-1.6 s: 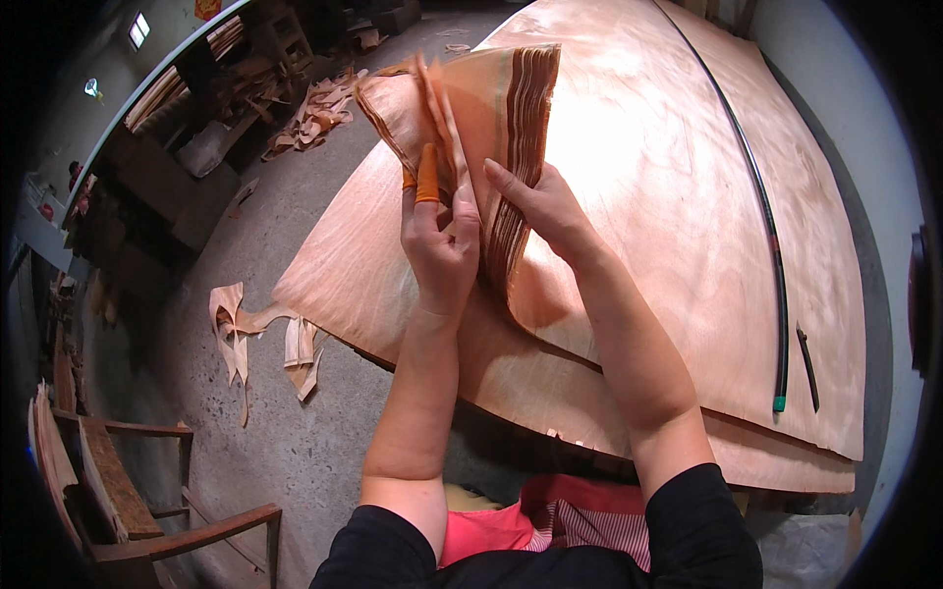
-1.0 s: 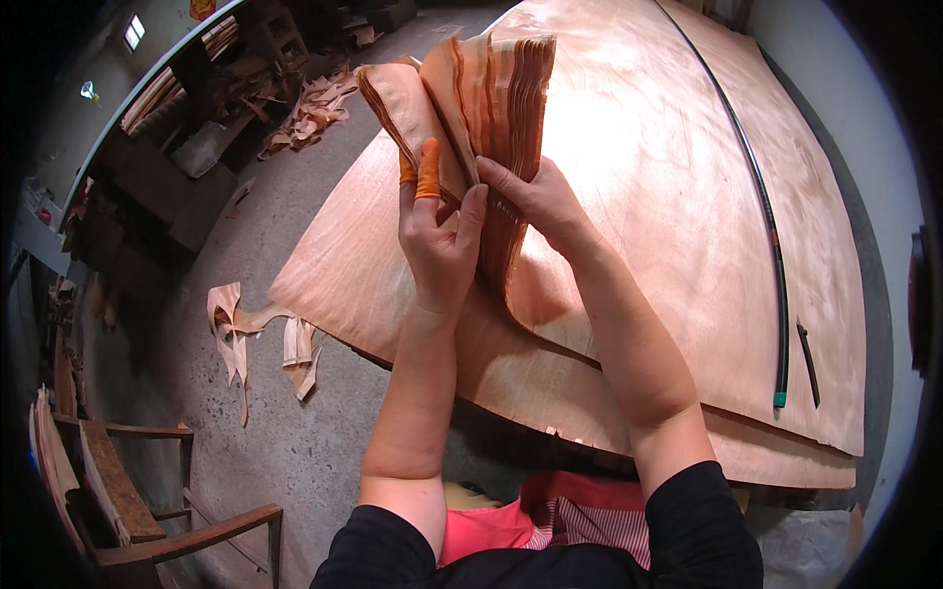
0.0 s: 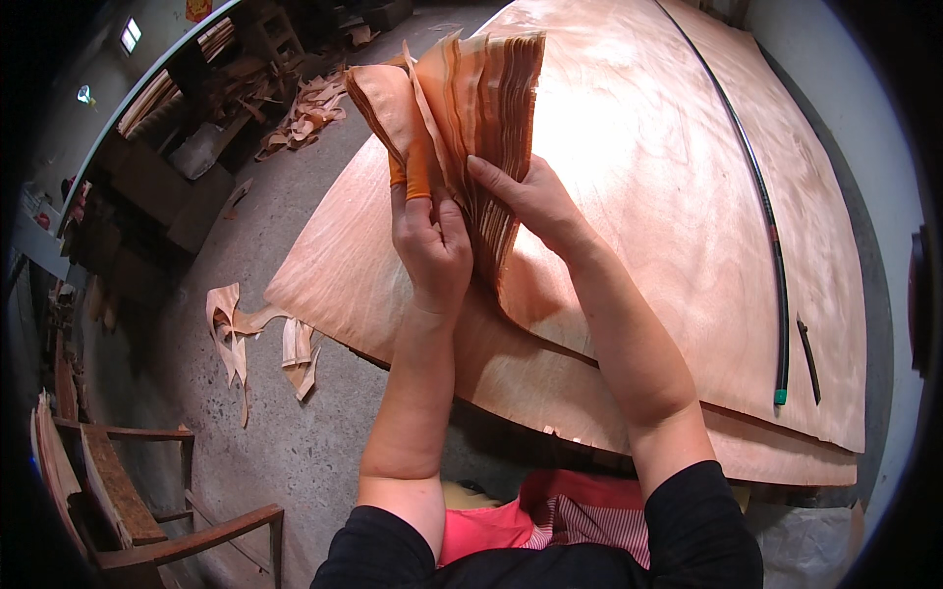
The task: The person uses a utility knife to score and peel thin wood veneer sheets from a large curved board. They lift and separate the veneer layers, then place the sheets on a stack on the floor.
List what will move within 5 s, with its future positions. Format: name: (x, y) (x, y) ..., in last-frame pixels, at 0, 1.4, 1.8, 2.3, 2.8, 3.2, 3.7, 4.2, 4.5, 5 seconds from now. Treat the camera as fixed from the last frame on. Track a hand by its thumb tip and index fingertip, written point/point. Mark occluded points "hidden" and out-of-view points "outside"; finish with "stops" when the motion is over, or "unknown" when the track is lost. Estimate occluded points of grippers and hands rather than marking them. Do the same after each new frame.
left hand: (433, 195)/(422, 152) (447, 187)/(420, 142) (492, 190)/(425, 146) (485, 188)/(425, 145) (472, 189)/(424, 150) (455, 188)/(423, 145) (472, 186)/(432, 147) (459, 184)/(428, 148) (441, 190)/(423, 154) (447, 189)/(426, 145)

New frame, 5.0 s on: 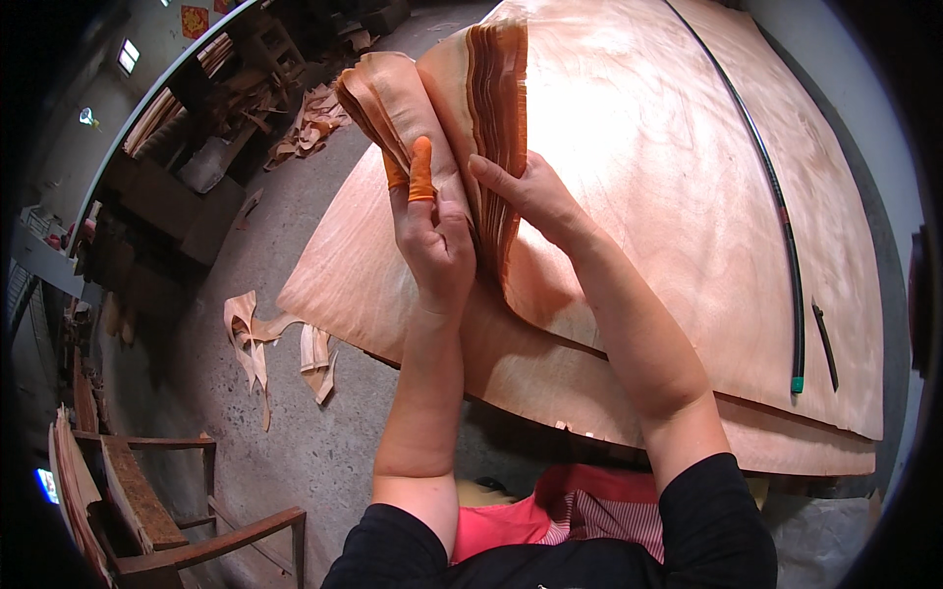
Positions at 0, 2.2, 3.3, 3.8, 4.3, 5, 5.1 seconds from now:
left hand: (446, 189)/(422, 147) (465, 185)/(418, 149) stops

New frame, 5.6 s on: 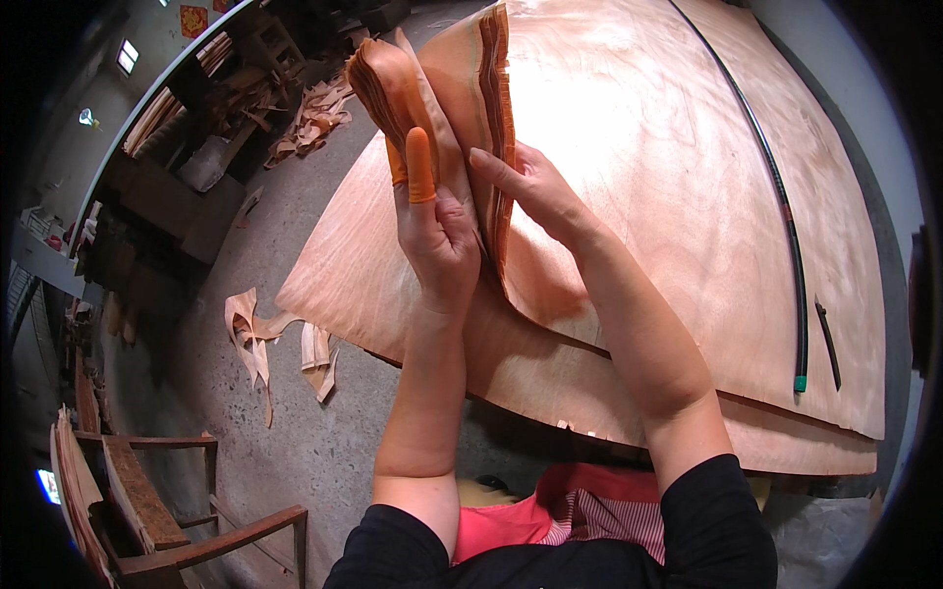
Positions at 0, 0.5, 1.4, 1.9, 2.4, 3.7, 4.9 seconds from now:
left hand: (437, 189)/(425, 140) (471, 185)/(427, 144) (455, 189)/(428, 143) (459, 188)/(421, 144) (451, 187)/(423, 143) (469, 186)/(426, 143) (471, 186)/(422, 142)
right hand: (472, 157)/(460, 146) (476, 151)/(458, 149) (474, 155)/(457, 150) (476, 155)/(458, 147) (478, 152)/(457, 145) (478, 149)/(455, 147) (480, 141)/(480, 139)

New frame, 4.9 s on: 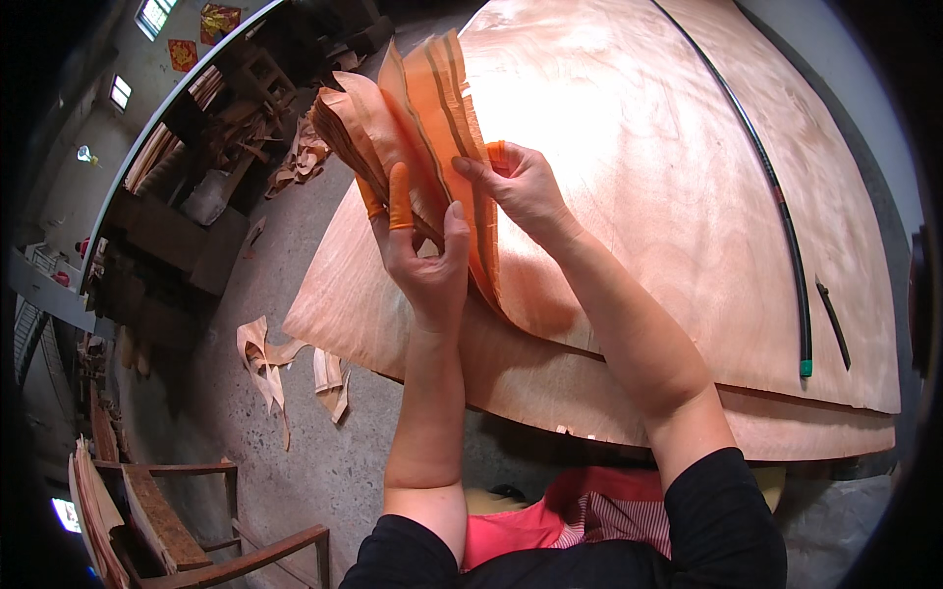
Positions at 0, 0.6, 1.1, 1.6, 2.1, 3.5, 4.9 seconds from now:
bundle of large thin wood veneer sheets: (634, 197) (633, 198) (633, 198) (634, 199) (598, 163) (632, 56) (632, 56)
long black rod with green tip: (768, 162) (768, 162) (768, 162) (768, 162) (768, 162) (770, 122) hidden
dark utility knife: (834, 325) (834, 325) (834, 325) (834, 325) (834, 325) (854, 300) hidden
left hand: (453, 207)/(402, 169) (447, 208)/(401, 174) (439, 211)/(398, 177) (446, 209)/(403, 176) (435, 219)/(381, 186) (460, 520)/(431, 467) outside
right hand: (457, 163)/(460, 159) (456, 166)/(450, 158) (455, 167)/(452, 159) (453, 170)/(451, 161) (459, 166)/(437, 181) (785, 309)/(815, 287) (843, 381)/(846, 404)

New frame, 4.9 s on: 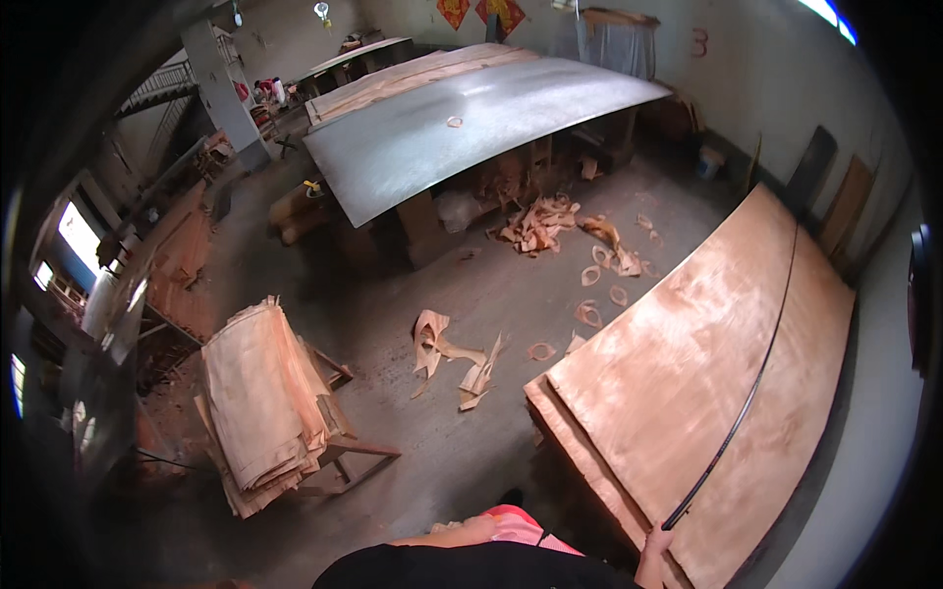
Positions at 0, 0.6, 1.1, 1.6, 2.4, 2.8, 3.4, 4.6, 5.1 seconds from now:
long black rod with green tip: (757, 383) (658, 249) (533, 148) (463, 137) (450, 130) (440, 131) stops
dark utility knife: (679, 517) (625, 370) (527, 242) (450, 205) (415, 197) (401, 182) (380, 165) stops
left hand: (498, 533)/(496, 523) (446, 474)/(449, 467) (409, 382)/(407, 383) (355, 343)/(353, 342) (361, 265)/(361, 267) (352, 265)/(352, 270) (335, 259)/(336, 266) (355, 234)/(357, 235) (338, 246)/(339, 249)
right hand: (660, 518)/(657, 526) (607, 386)/(609, 389) (518, 267)/(522, 270) (446, 229)/(449, 232) (412, 202)/(413, 209) (397, 191)/(408, 195) (386, 162)/(392, 154) (350, 167)/(354, 161) (350, 170)/(351, 163)

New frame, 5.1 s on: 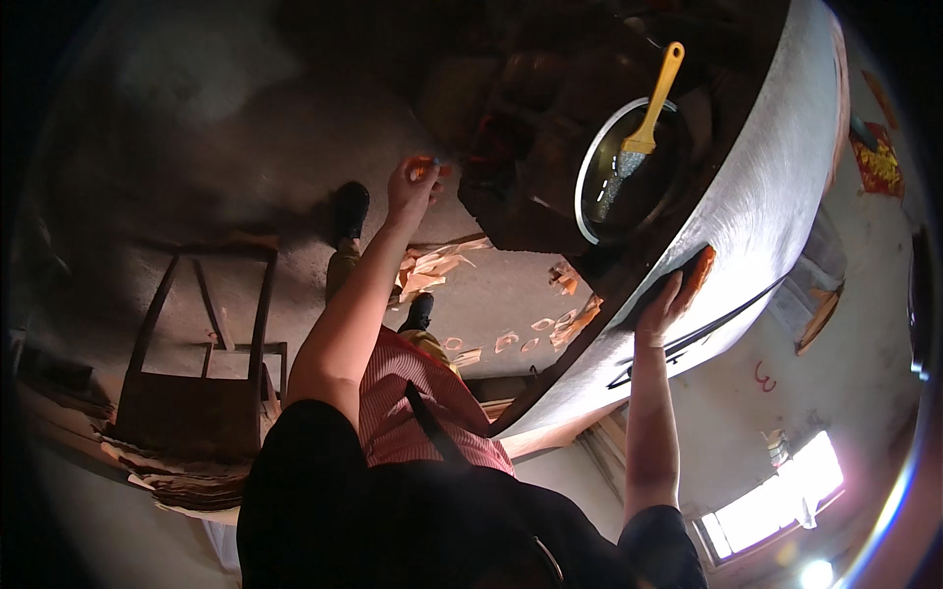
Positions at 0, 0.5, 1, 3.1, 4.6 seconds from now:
small blue marking crayon: (436, 163) (594, 159) hidden (497, 457) (442, 437)
left hand: (437, 166)/(433, 159) (580, 167)/(580, 154) (591, 153)/(584, 153) (512, 447)/(504, 445) (434, 462)/(430, 459)

